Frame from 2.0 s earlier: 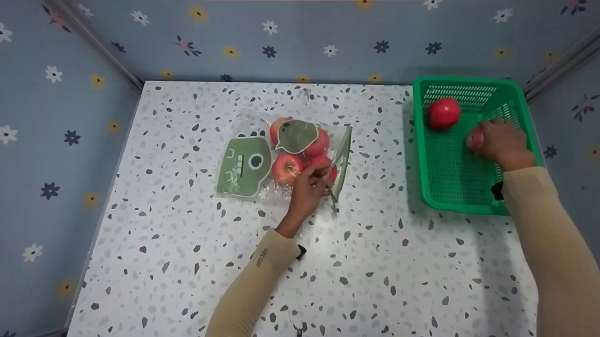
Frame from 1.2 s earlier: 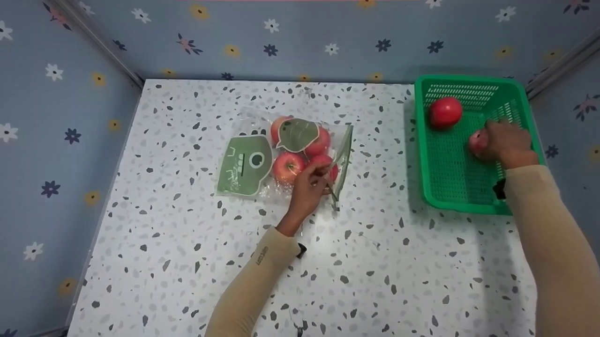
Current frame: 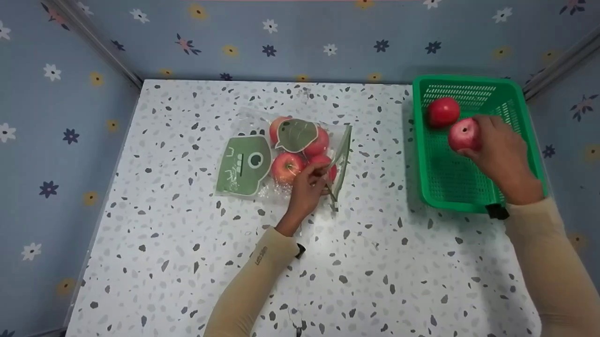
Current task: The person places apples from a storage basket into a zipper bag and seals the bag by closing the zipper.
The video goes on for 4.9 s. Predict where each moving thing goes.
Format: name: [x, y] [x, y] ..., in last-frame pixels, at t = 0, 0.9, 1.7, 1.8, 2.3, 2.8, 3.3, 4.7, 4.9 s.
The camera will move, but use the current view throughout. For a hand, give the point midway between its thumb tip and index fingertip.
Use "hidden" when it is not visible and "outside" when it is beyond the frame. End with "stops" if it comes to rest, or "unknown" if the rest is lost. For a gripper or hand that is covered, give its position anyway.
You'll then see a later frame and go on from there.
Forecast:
pinkish-red apple: [465, 136] [432, 140] [395, 153] [389, 155] [365, 168] [355, 170] [350, 171] [343, 173] [341, 173]
right hand: [460, 131] [426, 136] [389, 150] [383, 154] [358, 165] [348, 166] [343, 167] [333, 166] [331, 167]

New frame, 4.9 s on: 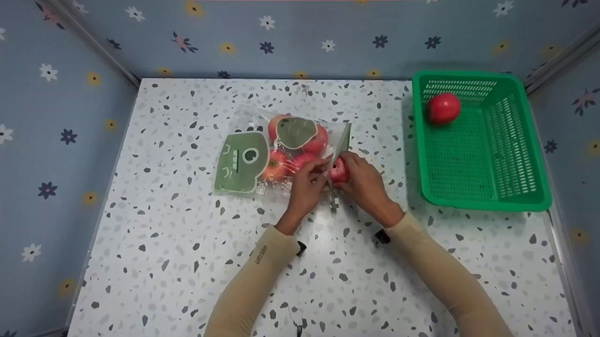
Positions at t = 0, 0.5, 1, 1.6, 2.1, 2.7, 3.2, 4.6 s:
pinkish-red apple: [340, 170] [334, 170] [328, 168] [323, 167] stops
right hand: [330, 164] [327, 164] [325, 162] [325, 162] [323, 163] [343, 162] [375, 156] [444, 118]

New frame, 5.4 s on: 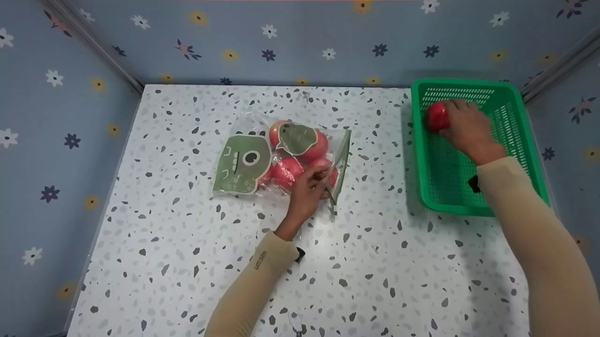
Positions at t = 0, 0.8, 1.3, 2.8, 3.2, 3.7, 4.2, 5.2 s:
deep red apple: [440, 116] [444, 119] [446, 122] [450, 128] [453, 126] [447, 128] [430, 130] [390, 152]
right hand: [435, 114] [437, 116] [442, 117] [444, 124] [447, 124] [442, 125] [425, 127] [386, 150]

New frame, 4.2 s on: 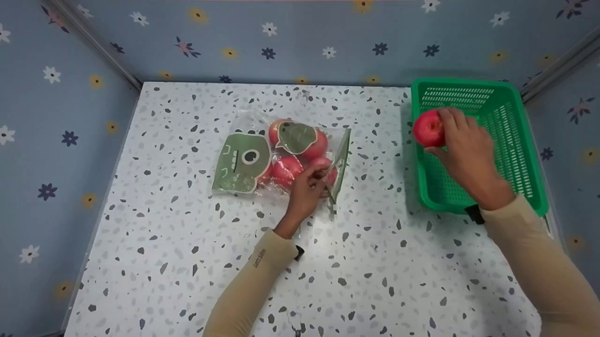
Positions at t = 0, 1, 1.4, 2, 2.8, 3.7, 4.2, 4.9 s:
deep red apple: [430, 129] [390, 151] [373, 163] [357, 170] [347, 173] [342, 174] [334, 174] [326, 173]
right hand: [425, 127] [385, 149] [368, 160] [352, 167] [343, 169] [332, 167] [327, 170] [324, 170]

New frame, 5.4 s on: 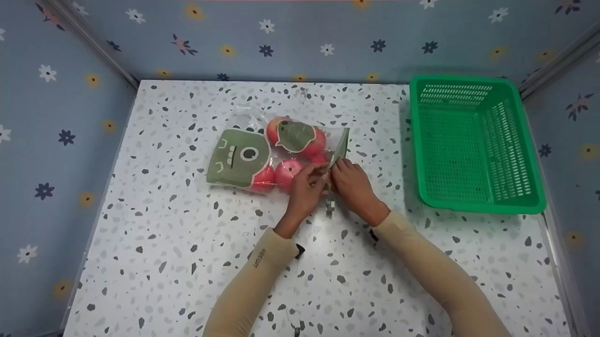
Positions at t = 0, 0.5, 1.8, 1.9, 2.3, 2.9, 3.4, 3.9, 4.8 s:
left hand: [322, 166] [322, 166] [321, 170] [321, 170] [321, 172] [321, 177] [321, 196] [311, 199] [315, 206]
right hand: [323, 164] [323, 168] [344, 133] [343, 131] [341, 131] [340, 132] [340, 132] [341, 133] [346, 135]

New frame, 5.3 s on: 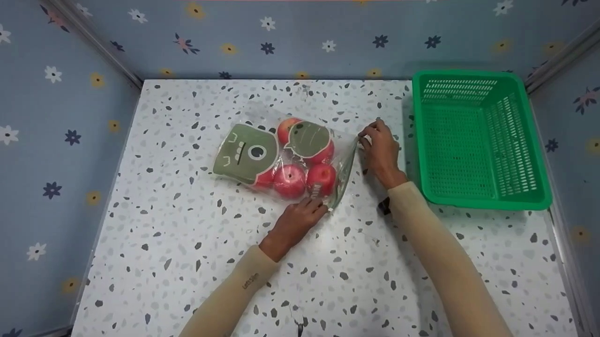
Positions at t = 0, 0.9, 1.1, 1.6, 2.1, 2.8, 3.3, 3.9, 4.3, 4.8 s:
pinkish-red apple: [291, 181] [291, 181] [291, 181] [291, 181] [294, 164] [298, 160] [299, 155] [307, 146] [315, 145] [328, 150]
deep red apple: [322, 179] [328, 173] [327, 167] [328, 152] [332, 148] [340, 142] [346, 141] [358, 140] [367, 143] [379, 146]
clear zipper bag with green monster print, holding apples: [286, 157] [291, 155] [293, 153] [299, 150] [307, 151] [320, 148] [325, 146] [334, 140] [342, 138] [351, 139]
left hand: [314, 203] [306, 186] [299, 178] [285, 165] [278, 155] [266, 138] [262, 126] [263, 113] [266, 106] [273, 106]
right hand: [353, 134] [361, 134] [363, 134] [368, 133] [379, 130] [396, 125] [408, 119] [422, 111] [434, 104] [446, 95]

